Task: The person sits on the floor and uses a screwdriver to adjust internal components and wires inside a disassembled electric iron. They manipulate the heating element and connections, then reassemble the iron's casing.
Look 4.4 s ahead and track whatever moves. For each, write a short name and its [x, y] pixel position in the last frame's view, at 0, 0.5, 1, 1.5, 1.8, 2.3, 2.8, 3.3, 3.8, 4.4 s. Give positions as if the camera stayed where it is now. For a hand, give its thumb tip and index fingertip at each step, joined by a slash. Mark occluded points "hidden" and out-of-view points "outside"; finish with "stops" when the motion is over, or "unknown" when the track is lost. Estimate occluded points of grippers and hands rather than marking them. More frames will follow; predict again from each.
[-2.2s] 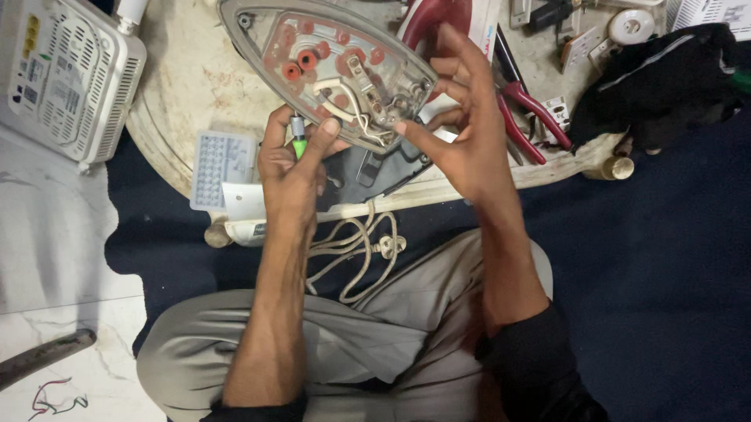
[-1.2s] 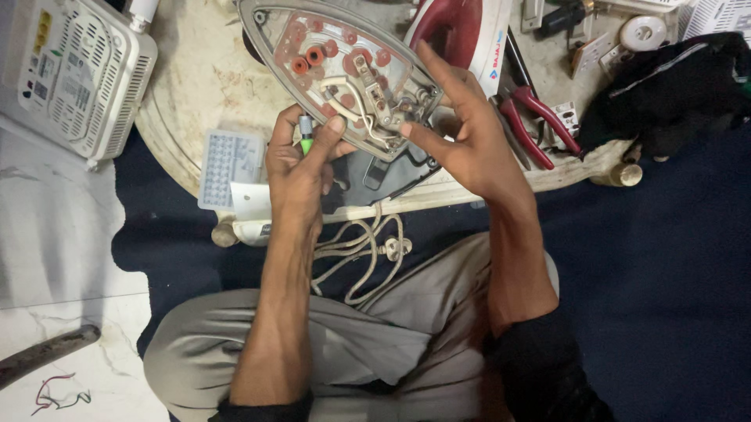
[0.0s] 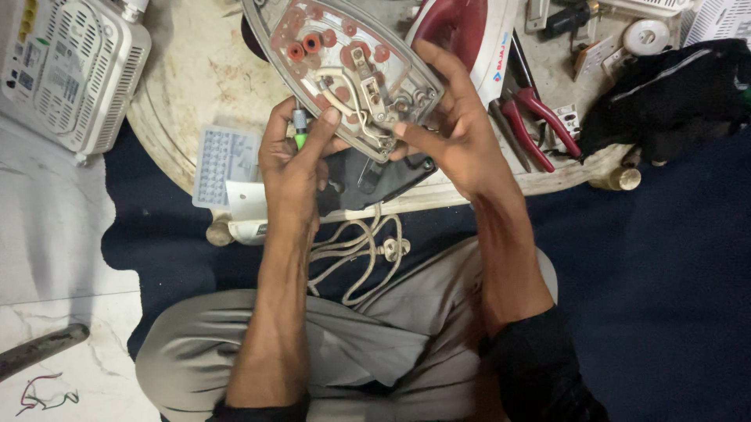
metal iron soleplate: [346, 62] [355, 62] [384, 50] [410, 61] [410, 65] [400, 65] [395, 58] [369, 56] [368, 59] [371, 62]
green-handled screwdriver: [300, 122] [304, 116] [285, 120] [314, 139] [337, 127] [339, 124] [344, 140] [349, 150] [359, 153] [356, 148]
left hand: [334, 117]/[321, 99] [318, 107]/[321, 93] [295, 118]/[299, 110] [325, 140]/[324, 140] [338, 130]/[336, 114] [338, 126]/[333, 123] [372, 146]/[369, 127] [379, 143]/[367, 123] stops
right hand: [396, 132]/[417, 49] [392, 126]/[417, 44] [406, 114]/[449, 40] [429, 125]/[475, 51] [429, 128]/[479, 53] [419, 128]/[472, 52] [415, 126]/[476, 47] [403, 135]/[463, 41] stops

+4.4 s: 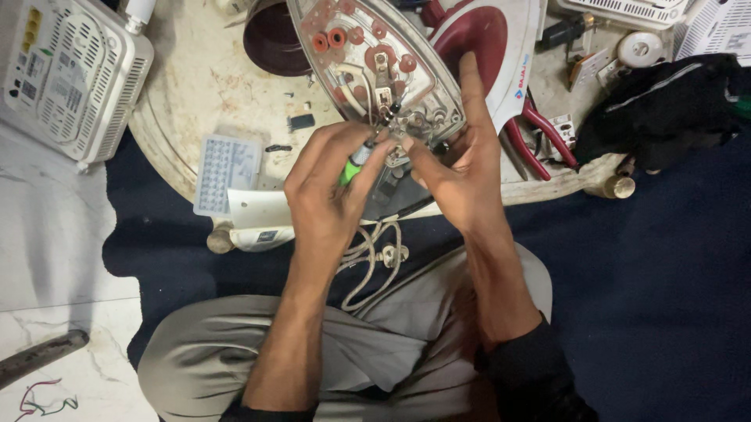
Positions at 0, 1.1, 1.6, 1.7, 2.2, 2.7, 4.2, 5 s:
metal iron soleplate: [375, 68] [375, 70] [377, 67] [375, 68] [375, 72] [372, 76] [365, 81] [363, 84]
green-handled screwdriver: [361, 155] [363, 154] [367, 154] [366, 155] [369, 156] [373, 154] [383, 149] [387, 140]
left hand: [387, 149]/[370, 131] [393, 154]/[388, 133] [391, 156]/[389, 134] [391, 154]/[389, 132] [391, 153]/[382, 132] [387, 154]/[385, 128] [382, 159]/[385, 135] [377, 156]/[379, 130]
right hand: [407, 142]/[469, 53] [408, 144]/[467, 51] [407, 140]/[469, 54] [407, 143]/[469, 56] [406, 144]/[466, 57] [401, 145]/[469, 60] [399, 152]/[455, 63] [399, 152]/[453, 67]

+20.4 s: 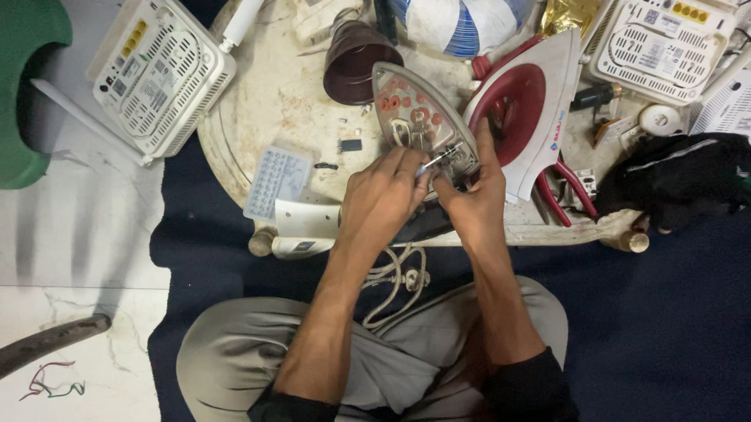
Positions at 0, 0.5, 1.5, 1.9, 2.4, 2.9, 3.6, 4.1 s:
green-handled screwdriver: [421, 170] [421, 169] [419, 168] [418, 169] [420, 169] [394, 168] [386, 184] [385, 185]
left hand: [427, 173]/[419, 158] [428, 170]/[420, 161] [428, 172]/[422, 156] [427, 172]/[420, 157] [428, 169]/[419, 157] [398, 178]/[399, 154] [386, 193]/[388, 172] [387, 193]/[388, 172]
right hand: [436, 177]/[481, 117] [433, 176]/[480, 117] [433, 174]/[478, 118] [434, 175]/[476, 117] [436, 177]/[471, 117] [438, 170]/[468, 116] [435, 168]/[462, 115] [434, 165]/[459, 110]

